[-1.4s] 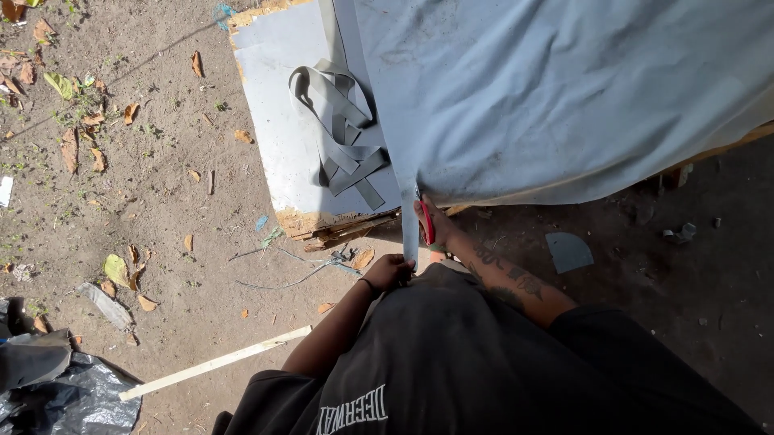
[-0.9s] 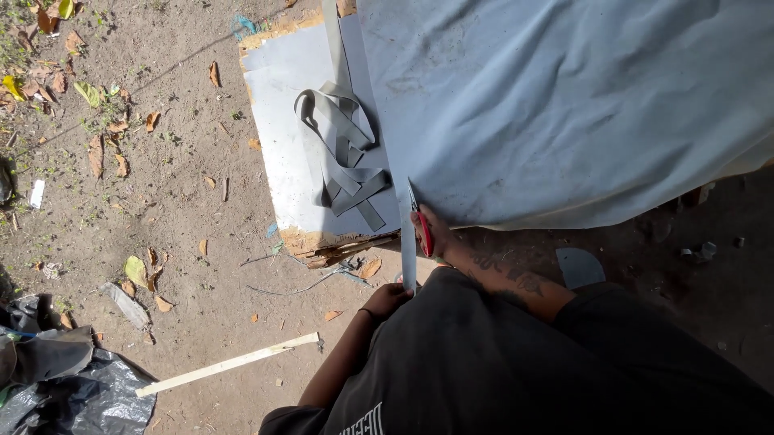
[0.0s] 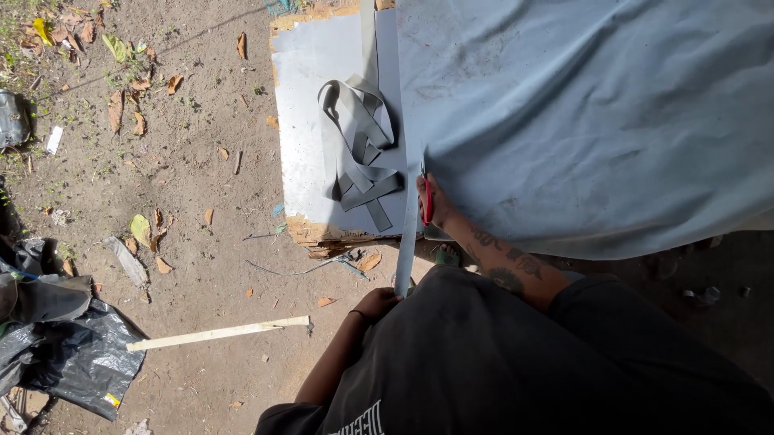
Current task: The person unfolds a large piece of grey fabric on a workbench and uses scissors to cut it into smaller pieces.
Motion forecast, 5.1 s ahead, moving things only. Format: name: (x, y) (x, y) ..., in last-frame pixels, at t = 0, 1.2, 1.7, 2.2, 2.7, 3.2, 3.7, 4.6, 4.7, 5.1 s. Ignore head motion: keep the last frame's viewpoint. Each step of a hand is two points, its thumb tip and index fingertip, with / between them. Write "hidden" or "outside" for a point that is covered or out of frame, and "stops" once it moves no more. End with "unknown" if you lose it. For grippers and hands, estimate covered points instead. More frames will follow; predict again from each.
red-handled scissors: (427, 191) (421, 129) (420, 102) (417, 77) (414, 52) (411, 58) (420, 79) (405, 55) (405, 51) (403, 29)
large grey fabric sheet: (580, 121) (581, 112) (577, 112) (576, 114) (578, 105) (579, 100) (589, 105) (610, 111) stops
grey fabric strip: (409, 230) (404, 196) (404, 191) (401, 187) (405, 177) (409, 176) (411, 150) (413, 142) stops
left hand: (406, 298)/(403, 300) (399, 299)/(398, 300) (397, 301)/(395, 308) (394, 304)/(396, 311) (397, 307)/(401, 308) (401, 304)/(402, 309) (408, 215)/(409, 207) (426, 184)/(423, 159) stops
right hand: (416, 175)/(416, 184) (411, 115)/(408, 126) (411, 87)/(413, 92) (407, 59)/(412, 81) (404, 36)/(408, 54) (399, 40)/(406, 63) (407, 56)/(409, 75) (393, 38)/(396, 52) (392, 33)/(395, 48) (391, 14)/(394, 30)

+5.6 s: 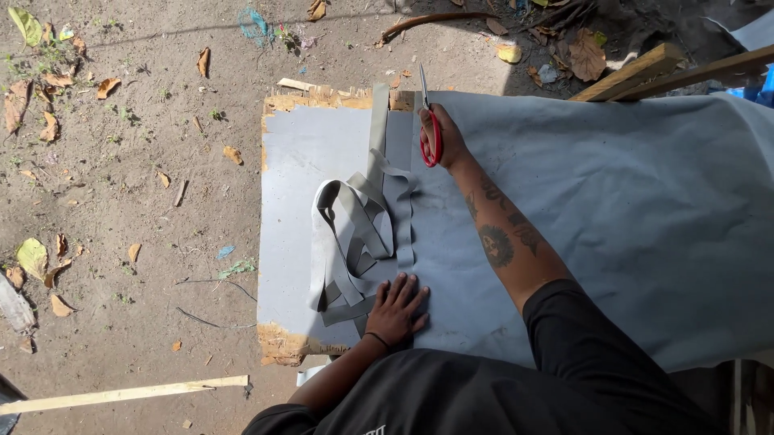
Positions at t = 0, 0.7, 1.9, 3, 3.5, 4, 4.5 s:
red-handled scissors: (429, 123) (530, 375) outside outside (434, 433) (436, 431) (438, 409)
large grey fabric sheet: (599, 227) (599, 227) (567, 268) (562, 286) (567, 281) (560, 274) (571, 267)
tangled bunch of grey fabric strips: (351, 244) (336, 219) (328, 240) stops
left hand: (428, 313)/(428, 286) (386, 258)/(380, 235) (434, 405)/(427, 383) (425, 418)/(421, 396) (424, 423)/(422, 400) outside/(421, 418) outside/(409, 428)
right hand: (421, 111)/(417, 115) (530, 363)/(518, 355) outside outside (430, 421)/(423, 415) (442, 405)/(433, 422) (439, 391)/(428, 407)

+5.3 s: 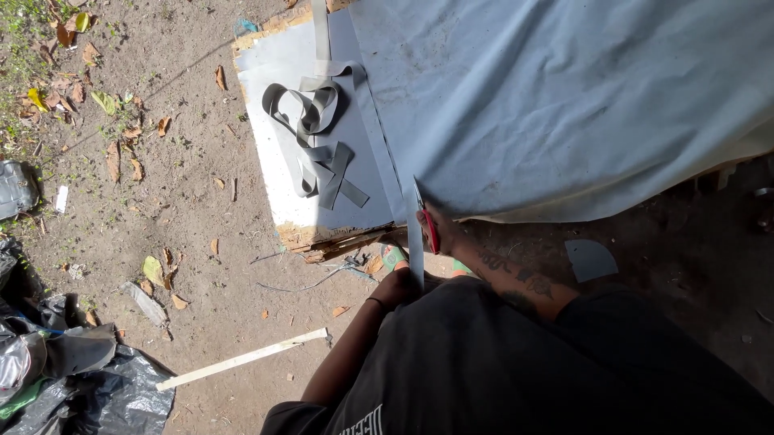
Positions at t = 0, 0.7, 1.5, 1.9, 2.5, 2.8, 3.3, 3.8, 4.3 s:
red-handled scissors: (427, 219) (419, 194) (407, 163) (405, 167) (398, 153) (395, 140) (386, 117) (368, 78) (362, 54)
large grey fabric sheet: (562, 103) (554, 93) (552, 81) stops
grey fabric strip: (415, 239) (413, 231) (406, 215) (406, 201) (394, 159) stops
left hand: (423, 290)/(412, 285) (420, 296)/(412, 286) (420, 290)/(415, 282) (404, 217)/(398, 202) (406, 209)/(408, 181) (407, 210)/(409, 182) (405, 208)/(408, 180) (399, 204)/(406, 178) (400, 203)/(406, 178)
right hand: (417, 211)/(416, 214) (408, 181)/(412, 177) (391, 148)/(396, 147) (390, 150)/(394, 153) (384, 138)/(393, 138) (379, 126)/(387, 128) (372, 104)/(378, 108) (355, 59)/(365, 72) (348, 40)/(355, 56)

